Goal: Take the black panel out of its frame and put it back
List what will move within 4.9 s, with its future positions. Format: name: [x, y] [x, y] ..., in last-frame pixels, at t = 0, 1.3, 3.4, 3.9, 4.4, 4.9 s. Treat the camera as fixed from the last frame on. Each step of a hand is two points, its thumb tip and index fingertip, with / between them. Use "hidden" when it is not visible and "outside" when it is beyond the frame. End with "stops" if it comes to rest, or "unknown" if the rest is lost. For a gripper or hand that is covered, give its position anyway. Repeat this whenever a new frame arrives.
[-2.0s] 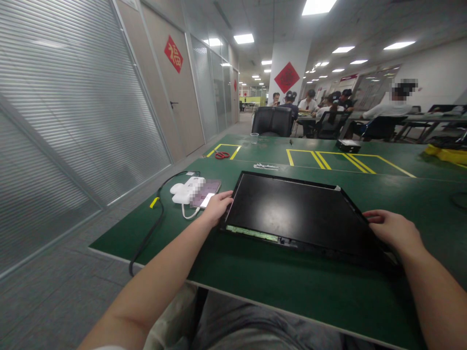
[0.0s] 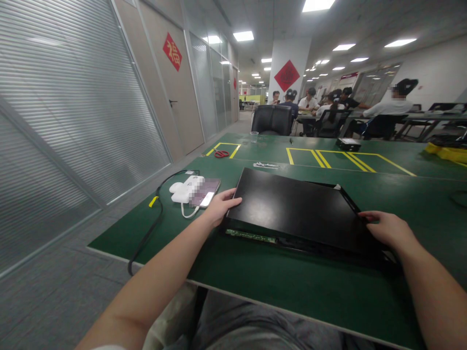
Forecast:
black flat panel: [299, 207] [311, 194] hidden hidden hidden [323, 197]
left hand: [244, 202]/[243, 190] [237, 195]/[236, 179] [246, 207]/[247, 198] [246, 206]/[246, 197] [231, 184]/[239, 189] [226, 184]/[235, 181]

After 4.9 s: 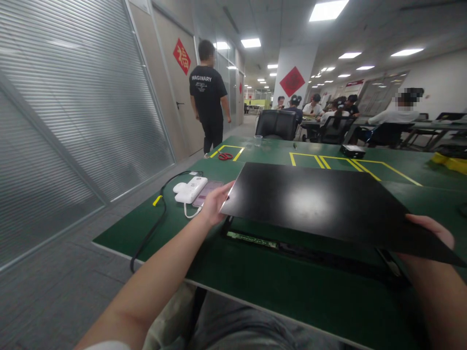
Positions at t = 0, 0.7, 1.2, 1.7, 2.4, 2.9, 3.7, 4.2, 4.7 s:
black flat panel: [325, 203] [299, 208] [299, 212] [297, 211] [298, 215] [297, 216] stops
left hand: [229, 186]/[238, 183] [234, 199]/[238, 187] [233, 201]/[238, 191] [238, 199]/[237, 189] [242, 203]/[239, 195] [242, 203]/[241, 195] [242, 207]/[242, 200] stops
right hand: [397, 217]/[395, 212] [370, 222]/[369, 214] [369, 224]/[367, 216] [372, 221]/[367, 215] unknown

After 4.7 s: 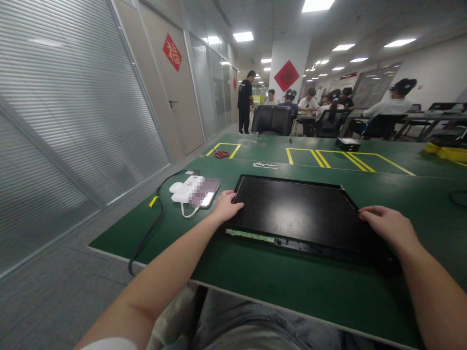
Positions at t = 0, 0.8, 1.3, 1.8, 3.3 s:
left hand: [242, 205]/[240, 197] [242, 206]/[240, 197] [235, 204]/[236, 193] [230, 203]/[234, 201] [236, 194]/[233, 188]

